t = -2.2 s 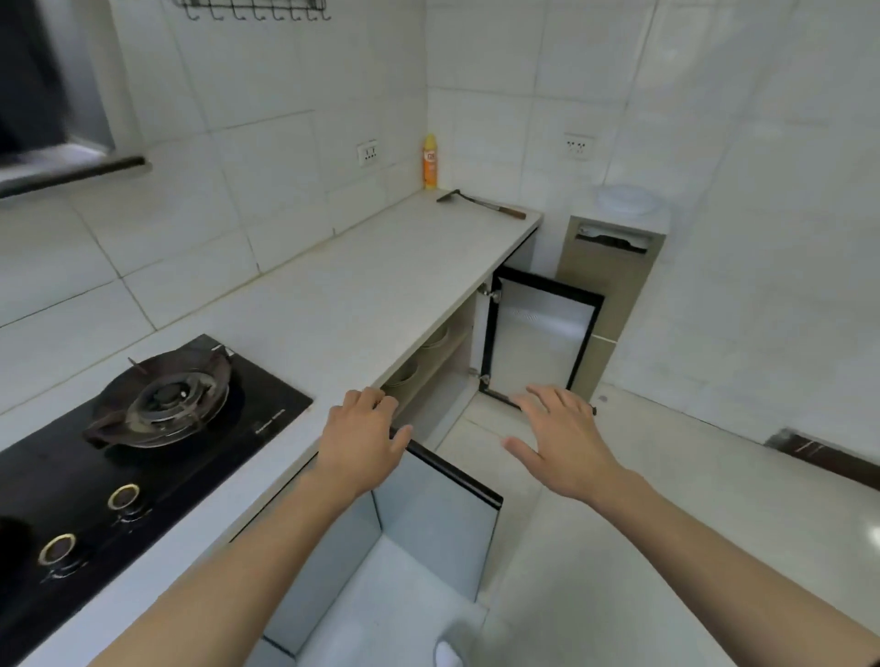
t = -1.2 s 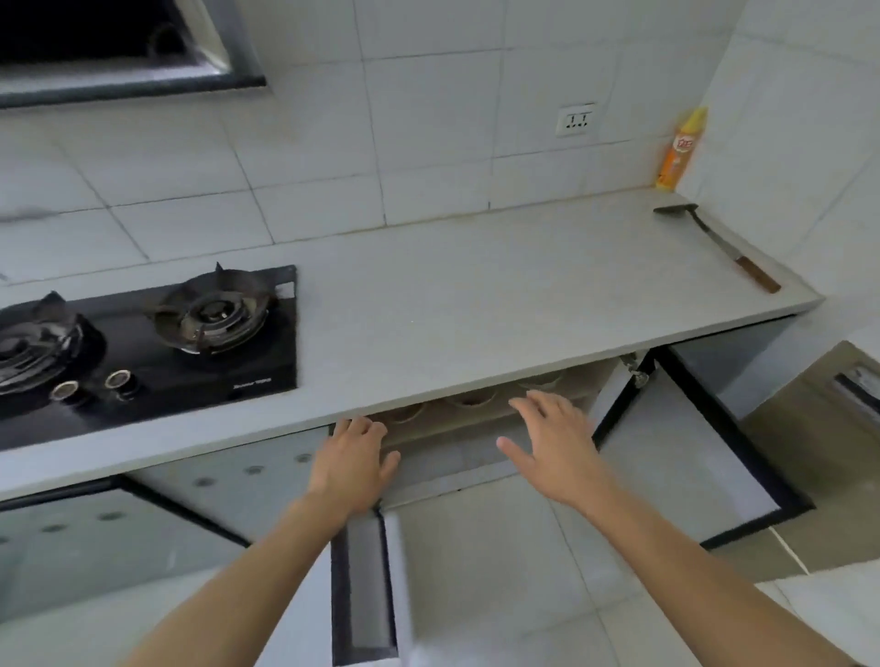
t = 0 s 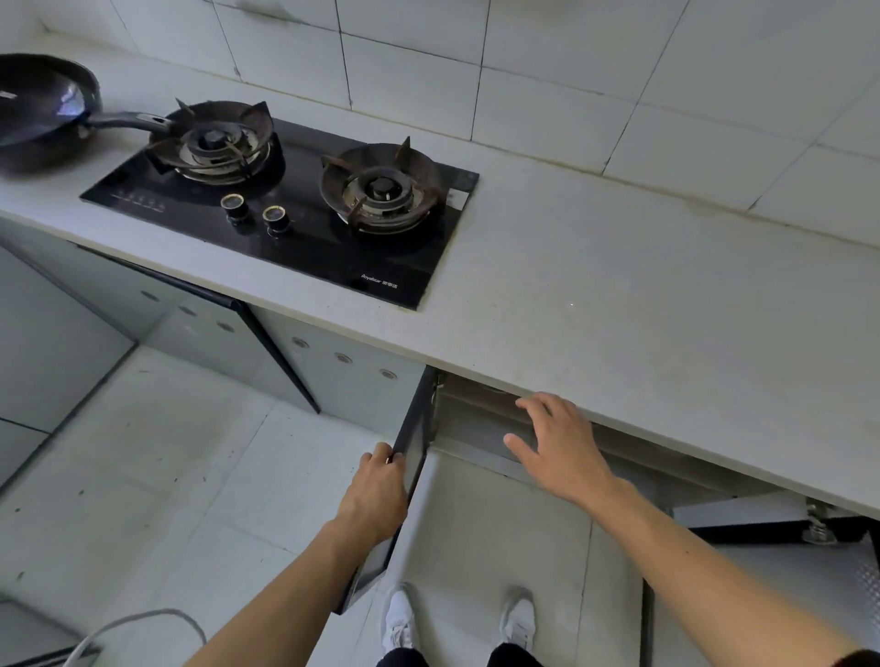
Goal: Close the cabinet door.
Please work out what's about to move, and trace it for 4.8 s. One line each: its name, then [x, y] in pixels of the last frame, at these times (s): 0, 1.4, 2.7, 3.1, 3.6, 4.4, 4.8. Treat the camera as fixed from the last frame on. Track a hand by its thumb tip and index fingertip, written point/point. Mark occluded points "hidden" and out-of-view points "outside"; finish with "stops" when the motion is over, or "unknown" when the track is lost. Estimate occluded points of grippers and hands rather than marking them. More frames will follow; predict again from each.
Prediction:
black-framed glass cabinet door: [392, 498] [501, 477] [498, 435] [506, 428] [500, 419] stops
black-framed glass cabinet door: [770, 589] [770, 589] [770, 589] [770, 589] [770, 589] [772, 628] [754, 616]
left hand: [391, 480]/[397, 469] [512, 507]/[513, 471] [550, 457]/[551, 403] [577, 444]/[571, 404] [728, 473]/[722, 426] outside outside
right hand: [508, 432]/[519, 398] [566, 459]/[579, 390] [619, 449]/[607, 400] [639, 445]/[637, 398] [847, 556]/[879, 505] outside outside

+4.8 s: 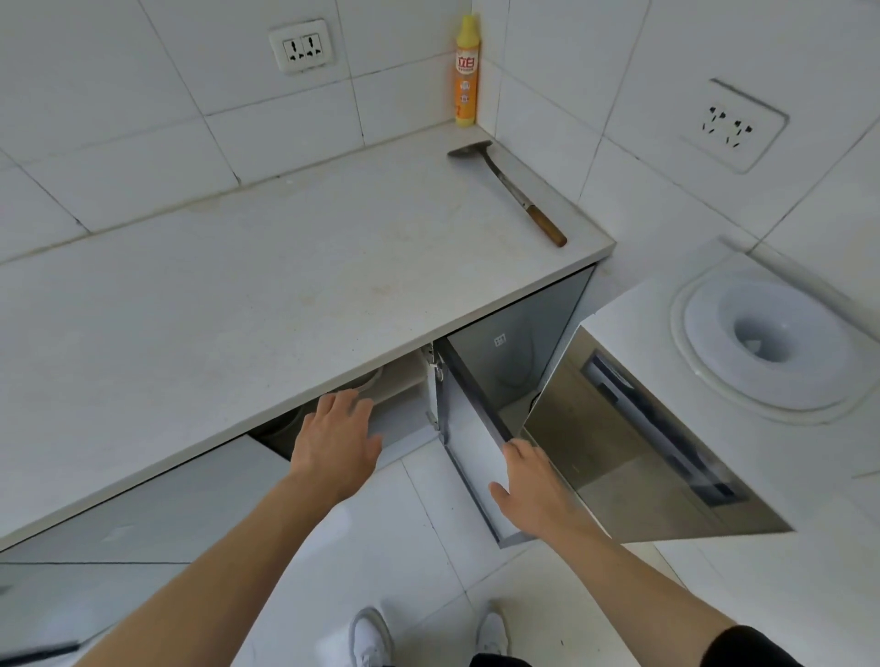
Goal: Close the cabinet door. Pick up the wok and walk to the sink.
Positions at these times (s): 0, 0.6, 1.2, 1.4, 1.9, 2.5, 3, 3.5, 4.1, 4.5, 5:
black-framed glass cabinet door: [478, 447] [472, 454] [435, 467] [422, 463] [393, 434] [397, 407] [398, 405] [398, 405] [387, 423] stops
left hand: [377, 431]/[369, 402] [324, 410]/[325, 387] [300, 414]/[301, 392] [288, 416]/[289, 394] [255, 431]/[259, 412] [251, 437]/[259, 404] [249, 442]/[259, 405] [250, 442]/[259, 403] [189, 454]/[176, 424] outside outside
right hand: [487, 478]/[502, 442] [453, 473]/[480, 448] [410, 490]/[409, 455] [378, 490]/[382, 454] [334, 454]/[337, 423] [317, 456]/[320, 408] [309, 454]/[312, 400] [310, 448]/[316, 396] [273, 424]/[268, 379] [109, 487]/[94, 426] outside

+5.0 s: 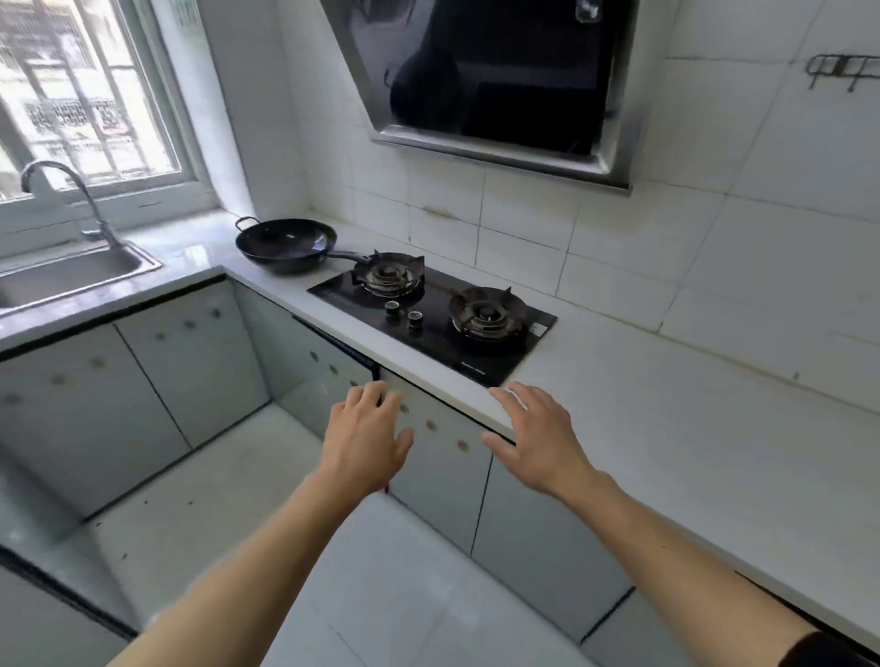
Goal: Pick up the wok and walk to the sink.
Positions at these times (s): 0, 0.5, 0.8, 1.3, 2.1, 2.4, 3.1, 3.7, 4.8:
black wok with long handle: [286, 243] [286, 243] [286, 243] [286, 243] [286, 243] [286, 243] [285, 243] [286, 247] [244, 228]
left hand: [413, 425]/[402, 396] [233, 373]/[227, 353] [220, 314]/[215, 300] [215, 253]/[210, 243] [223, 213]/[220, 207] [246, 212]/[245, 208] [246, 214]/[248, 214] [241, 219]/[244, 217] [173, 202]/[176, 200]
right hand: [484, 430]/[495, 385] [314, 363]/[331, 330] [294, 304]/[308, 281] [285, 252]/[295, 234] [289, 213]/[301, 203] [315, 229]/[324, 220] [327, 253]/[329, 247] [335, 263]/[332, 251] [315, 234]/[303, 223]

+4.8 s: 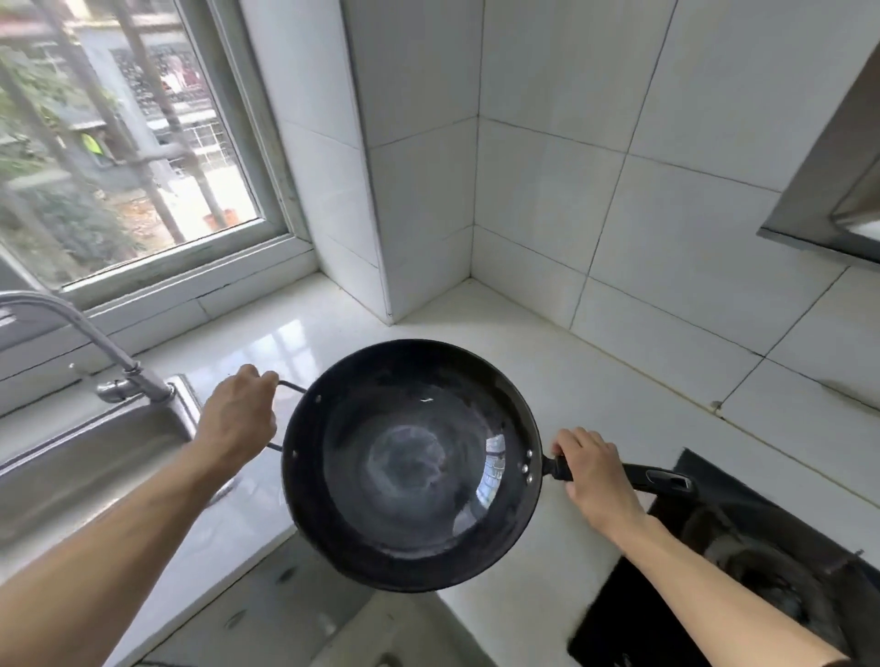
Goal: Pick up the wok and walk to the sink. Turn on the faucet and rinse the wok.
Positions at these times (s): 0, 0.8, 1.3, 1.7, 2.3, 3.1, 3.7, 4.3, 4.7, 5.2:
black wok with long handle: [413, 465] [75, 592] outside outside outside outside stops
left hand: [253, 409]/[258, 405] outside outside outside outside outside outside outside outside outside
right hand: [582, 483]/[558, 461] [312, 488]/[276, 482] [220, 469]/[183, 464] [202, 431]/[164, 428] [182, 427]/[151, 425] [188, 442]/[154, 439] [191, 445]/[157, 443] [190, 443]/[160, 442] [188, 447]/[164, 444] [159, 452]/[157, 442]

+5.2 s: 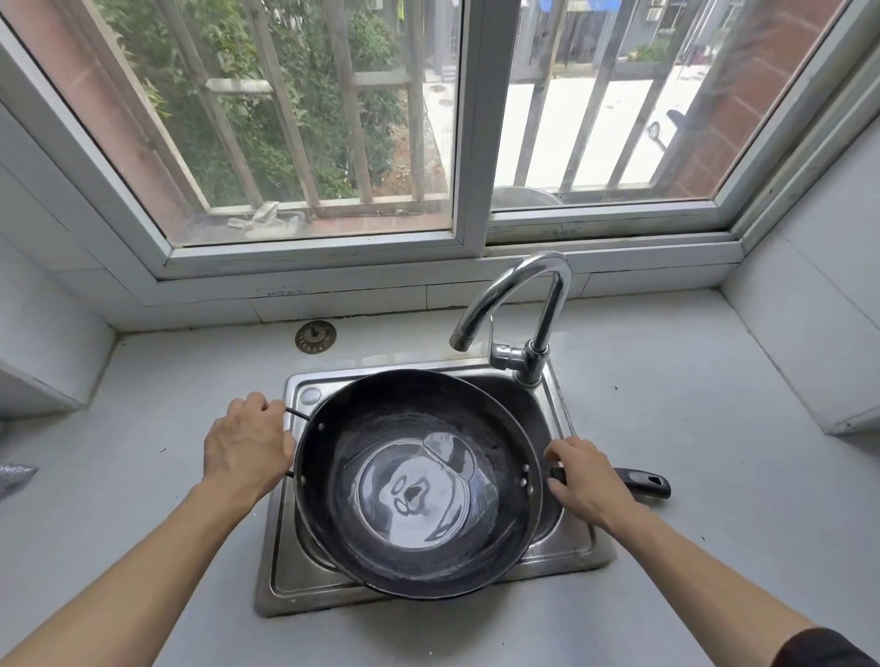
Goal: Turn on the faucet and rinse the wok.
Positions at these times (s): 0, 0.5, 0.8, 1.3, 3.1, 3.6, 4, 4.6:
left hand: [279, 435]/[270, 432] [329, 410]/[321, 392] [351, 406]/[345, 385] [342, 413]/[337, 393] [329, 415]/[323, 395] stops
right hand: [549, 477]/[545, 459] [472, 368]/[486, 329] [469, 367]/[485, 339] [487, 368]/[489, 346] unknown

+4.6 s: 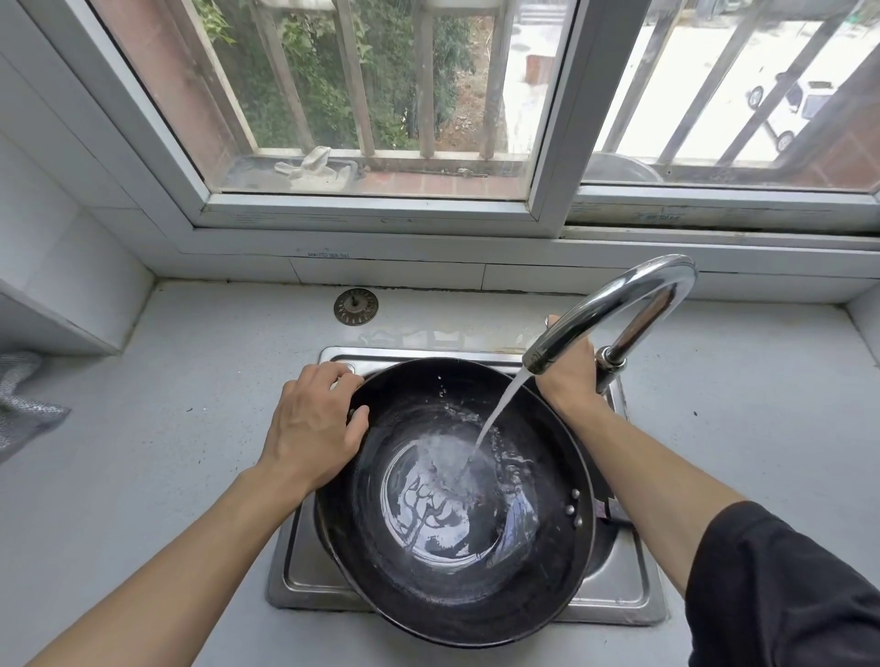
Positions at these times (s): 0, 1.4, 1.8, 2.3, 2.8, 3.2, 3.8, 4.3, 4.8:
black wok with long handle: [454, 501] [454, 501] [454, 501] [454, 501] [454, 501] [454, 501] [452, 501] [452, 503] [452, 519]
left hand: [360, 412]/[357, 386] [353, 415]/[348, 389] [352, 417]/[348, 392] [351, 421]/[345, 396] [320, 430]/[329, 411] [310, 442]/[320, 422] [278, 472]/[290, 462] [266, 439]/[277, 461] [249, 457]/[262, 476]
right hand: [558, 349]/[544, 356] [553, 348]/[544, 352] [553, 347]/[545, 358] [554, 350]/[545, 357] [555, 390]/[550, 373] [604, 512]/[598, 478] [624, 537]/[619, 510] [633, 542]/[619, 514] [650, 541]/[639, 525]

